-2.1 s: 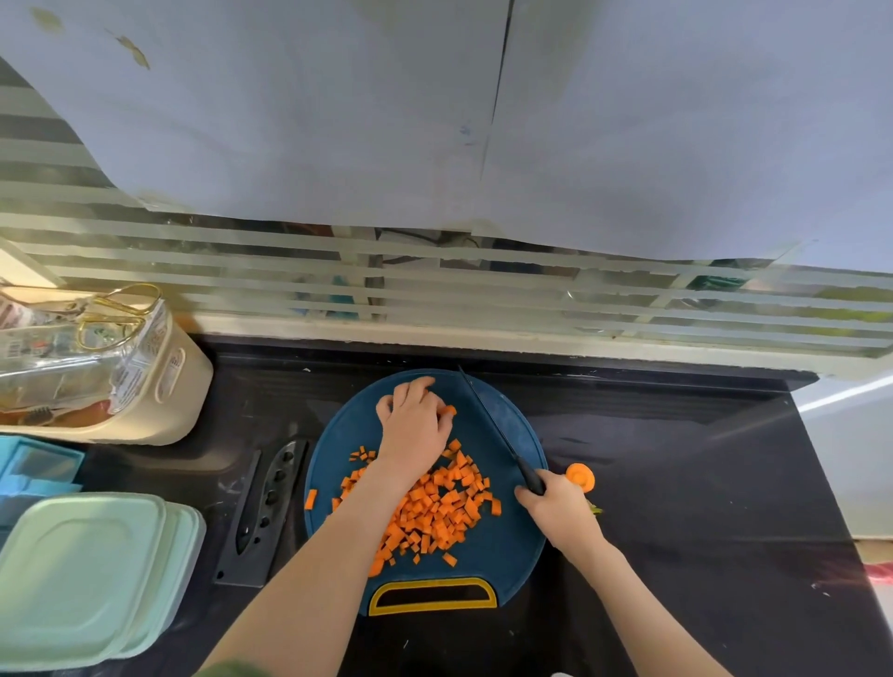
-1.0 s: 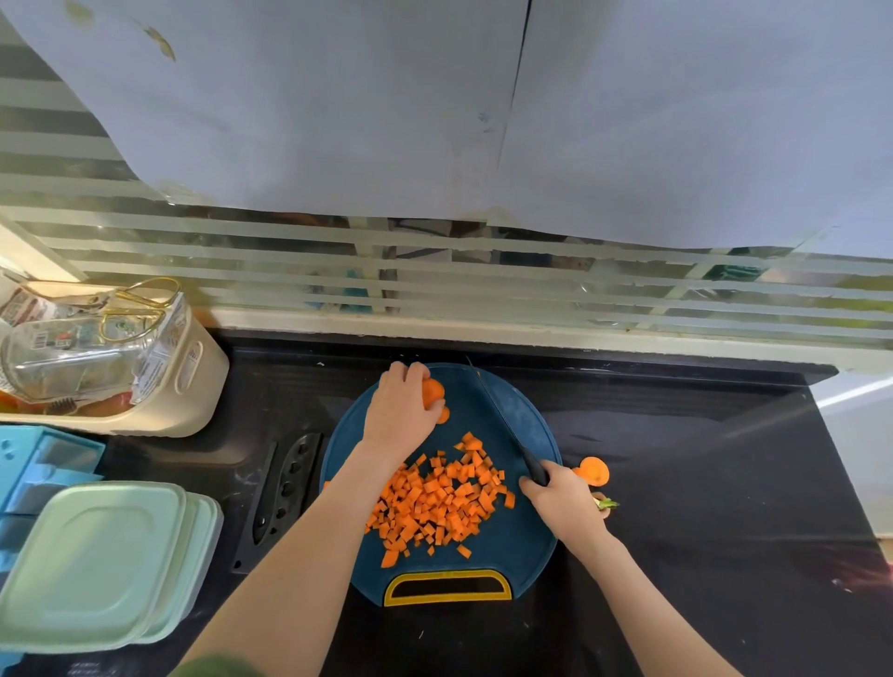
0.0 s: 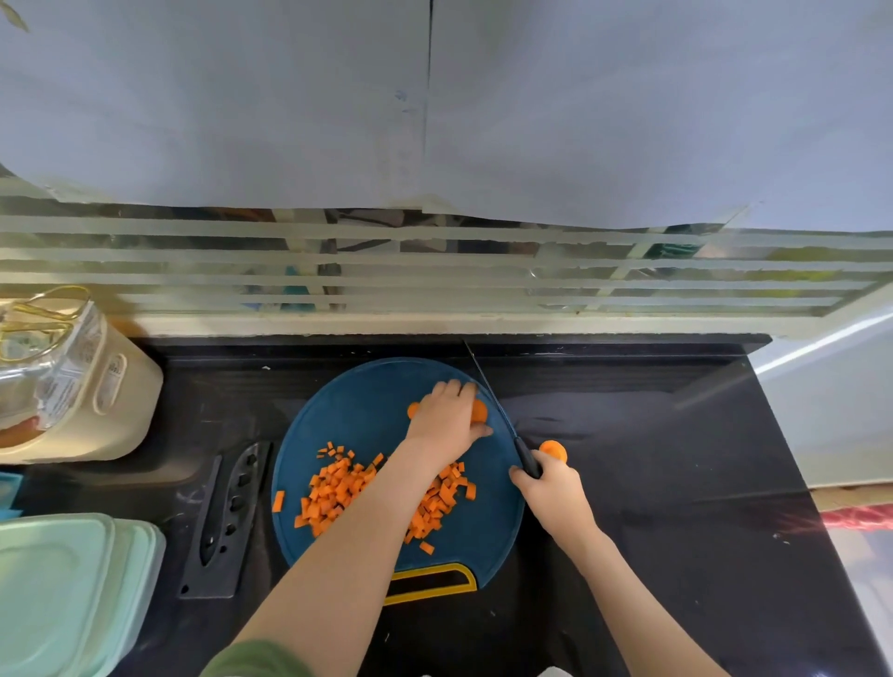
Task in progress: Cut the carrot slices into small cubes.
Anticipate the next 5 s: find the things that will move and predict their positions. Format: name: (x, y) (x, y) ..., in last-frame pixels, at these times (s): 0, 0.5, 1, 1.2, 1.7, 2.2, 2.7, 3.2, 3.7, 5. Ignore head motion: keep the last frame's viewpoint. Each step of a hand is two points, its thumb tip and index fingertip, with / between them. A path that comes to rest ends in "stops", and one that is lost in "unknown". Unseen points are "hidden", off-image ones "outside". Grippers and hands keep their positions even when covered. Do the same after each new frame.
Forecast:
black kitchen knife: (508, 423) (507, 428) (510, 434) (507, 433) (505, 428) (493, 428) (486, 430) (488, 423) (482, 425) (501, 434)
left hand: (490, 419)/(475, 381) (427, 409)/(418, 387) (480, 411)/(471, 395) (473, 402)/(458, 389) (467, 408)/(455, 400) (470, 411)/(458, 400) (467, 410)/(453, 401) (468, 410)/(458, 413) (472, 410)/(460, 416) (455, 392)/(461, 409)
right hand: (513, 467)/(514, 476) (511, 474)/(511, 482) (509, 481)/(507, 487) (506, 484)/(504, 490) (499, 475)/(498, 487) (494, 479)/(492, 491) (491, 493)/(488, 497) (488, 480)/(488, 489) (491, 486)/(491, 494) (494, 506)/(518, 523)

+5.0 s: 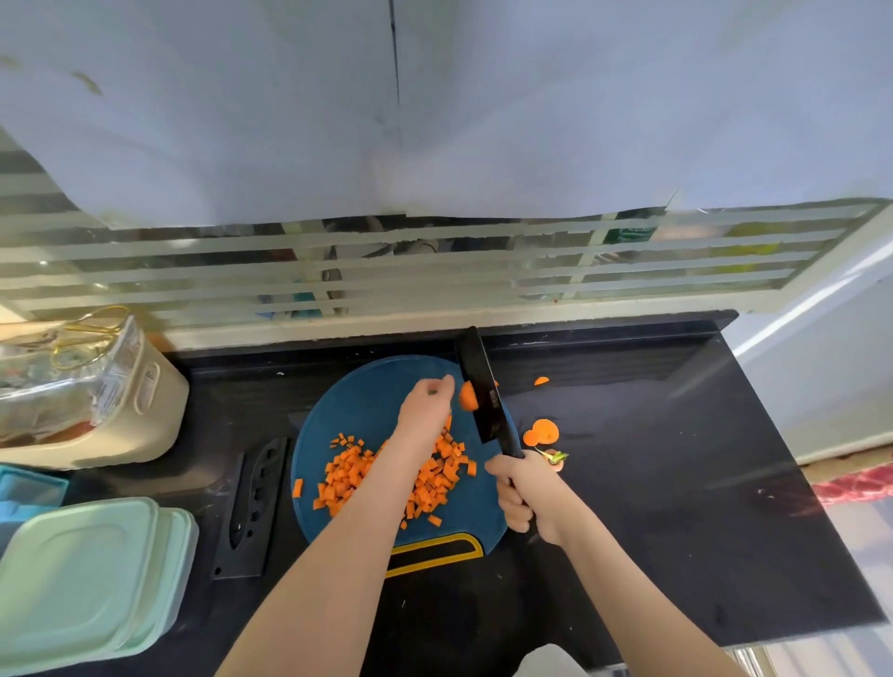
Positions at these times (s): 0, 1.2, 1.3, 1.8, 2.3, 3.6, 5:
black kitchen knife: (493, 405) (524, 389) (521, 393) (483, 385) (484, 389) (559, 373) (582, 382)
small round carrot slice: hidden hidden hidden hidden (437, 382) (417, 382) (417, 382)
bunch of carrot strips: hidden (432, 410) (430, 410) (437, 388) (443, 369) hidden (445, 379)
left hand: (450, 373)/(457, 390) (444, 386)/(445, 388) (439, 387)/(440, 387) (451, 377)/(452, 361) (428, 379)/(440, 356) (495, 376)/(501, 370) (516, 363)/(517, 359)
right hand: (492, 472)/(513, 481) (516, 444)/(539, 465) (519, 452)/(538, 472) (490, 434)/(498, 445) (491, 433)/(497, 448) (555, 425)/(560, 437) (570, 430)/(577, 447)

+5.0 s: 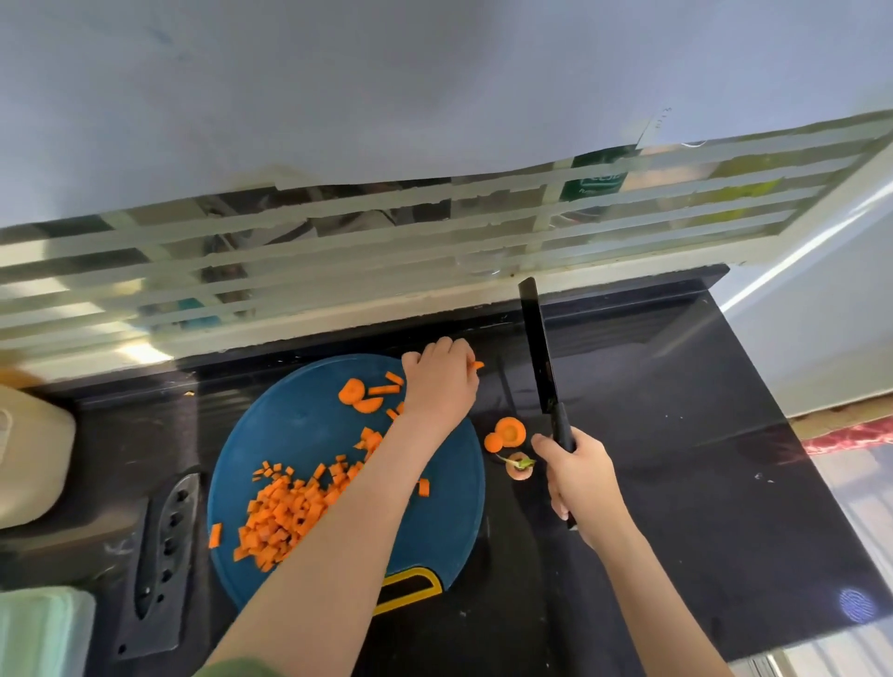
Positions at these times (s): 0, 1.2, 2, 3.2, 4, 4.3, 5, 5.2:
black kitchen knife: (546, 377) (463, 404) (448, 423) (435, 428) (428, 426) (428, 419) (389, 432) (455, 423)
left hand: (469, 359)/(470, 353) (423, 398)/(411, 397) (421, 407)/(420, 404) (409, 405)/(408, 413) (401, 409)/(406, 416) (407, 419)/(405, 424) (339, 390)/(380, 412) (332, 430)/(345, 432)
right hand: (535, 435)/(543, 457) (465, 456)/(466, 464) (450, 474)/(452, 489) (447, 492)/(457, 496) (439, 487)/(448, 496) (438, 494)/(443, 500) (401, 506)/(430, 537) (465, 482)/(467, 499)

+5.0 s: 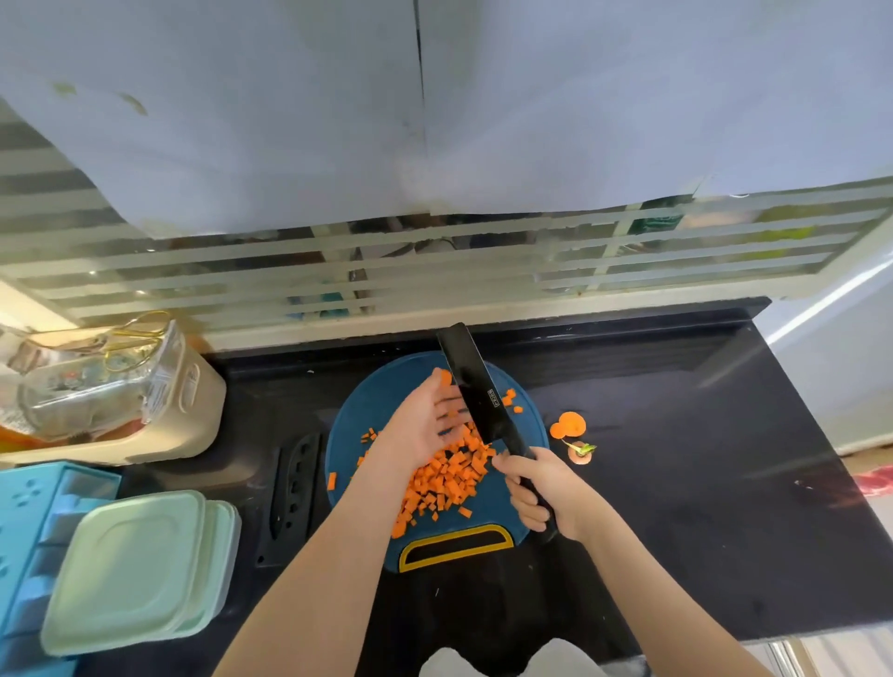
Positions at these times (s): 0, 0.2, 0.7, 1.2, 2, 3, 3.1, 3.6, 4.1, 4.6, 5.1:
black kitchen knife: (486, 402) (532, 405) (525, 428) (493, 475) (498, 445) (518, 402) (517, 401) (516, 399) (523, 404) (517, 400) (506, 404)
small round carrot slice: (442, 375) (442, 375) (442, 375) (442, 375) (442, 375) (451, 380) (450, 380) (435, 379) (419, 378) stops
bunch of carrot strips: (467, 376) (467, 376) (467, 376) (467, 376) (467, 376) (467, 376) (467, 376) (467, 376) (483, 383) (493, 389) (489, 391)
left hand: (443, 369)/(472, 391) (431, 403)/(441, 406) (422, 430)/(442, 412) (471, 420)/(480, 413) (402, 392)/(395, 388) (457, 386)/(447, 372) (456, 384)/(447, 372) (458, 364)/(455, 340) (482, 374)/(475, 371) (486, 381)/(484, 376) (483, 383)/(481, 380)
right hand: (492, 461)/(517, 484) (538, 454)/(540, 467) (544, 475)/(544, 485) (527, 509)/(530, 514) (552, 474)/(561, 482) (536, 441)/(540, 449) (534, 441)/(539, 450) (528, 440)/(529, 447) (529, 446)/(530, 453) (518, 445)/(521, 452) (516, 453)/(520, 460)

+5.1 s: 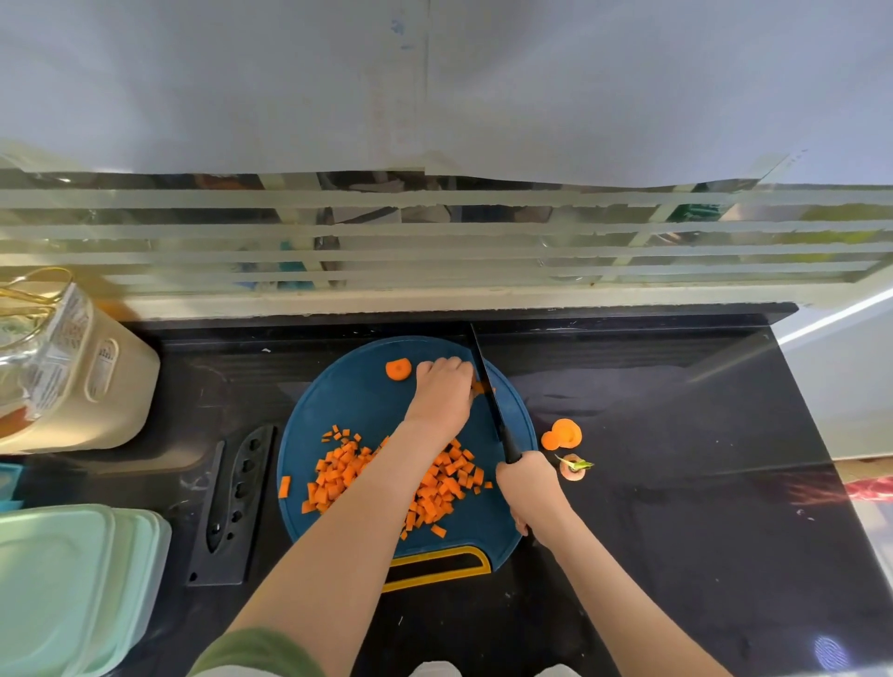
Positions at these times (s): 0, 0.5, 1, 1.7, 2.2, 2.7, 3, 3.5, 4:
black kitchen knife: (495, 405) (504, 407) (488, 412) (515, 426) (505, 441) (483, 473) (528, 424) (519, 486) (532, 439)
bunch of carrot strips: (477, 388) (476, 392) (481, 392) (481, 392) (481, 392) (481, 392) (481, 392) (459, 443) hidden
left hand: (471, 379)/(469, 375) (460, 378)/(462, 374) (452, 380)/(453, 378) (473, 390)/(468, 388) (434, 405)/(430, 409) (445, 434)/(435, 434) (414, 417)/(419, 391) (419, 448)/(419, 433) (400, 449)/(407, 439)
right hand: (502, 462)/(506, 470) (506, 465)/(505, 473) (504, 473)/(508, 484) (522, 499)/(553, 522) (531, 505)/(535, 516) (531, 507)/(537, 511) (571, 479)/(572, 494) (573, 523)/(574, 530) (576, 505)/(575, 513)

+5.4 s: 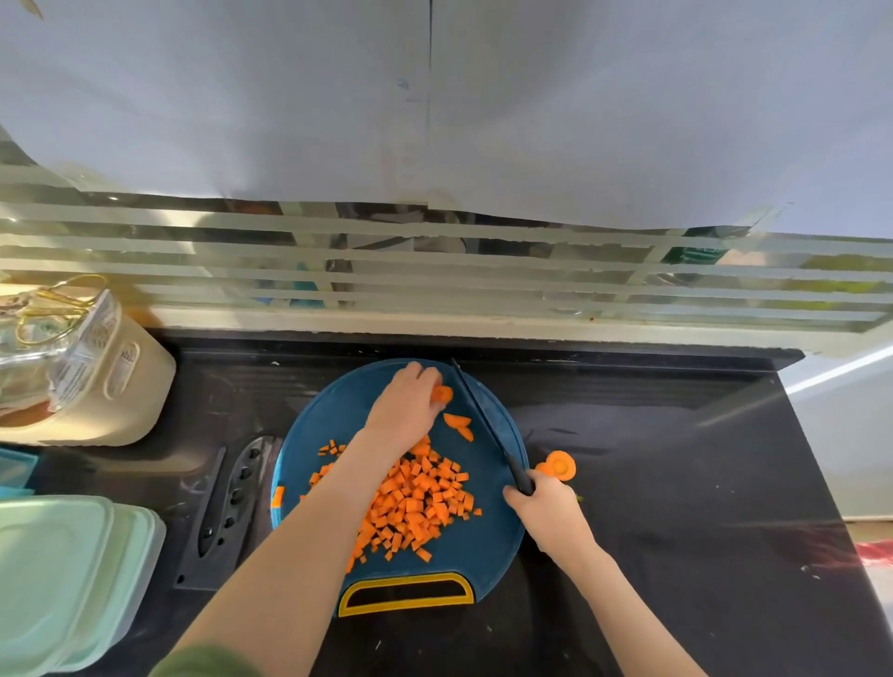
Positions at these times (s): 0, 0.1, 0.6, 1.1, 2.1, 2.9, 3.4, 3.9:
black kitchen knife: (495, 436) (496, 435) (506, 433) (501, 434) (494, 433) (487, 428) (484, 435) (476, 433)
small round carrot slice: (441, 395) (460, 401) (474, 416) stops
left hand: (442, 394)/(438, 378) (463, 404)/(457, 389) (472, 436)/(486, 398) (486, 440)/(453, 404) (464, 402)/(444, 403) (435, 419)/(444, 417) (443, 412)/(439, 412) (432, 418)/(440, 413)
right hand: (507, 484)/(508, 492) (507, 484)/(507, 491) (512, 484)/(512, 492) (507, 486)/(509, 493) (504, 492)/(502, 506) (498, 489)/(498, 501) (505, 502)/(501, 511) (492, 496)/(491, 506)

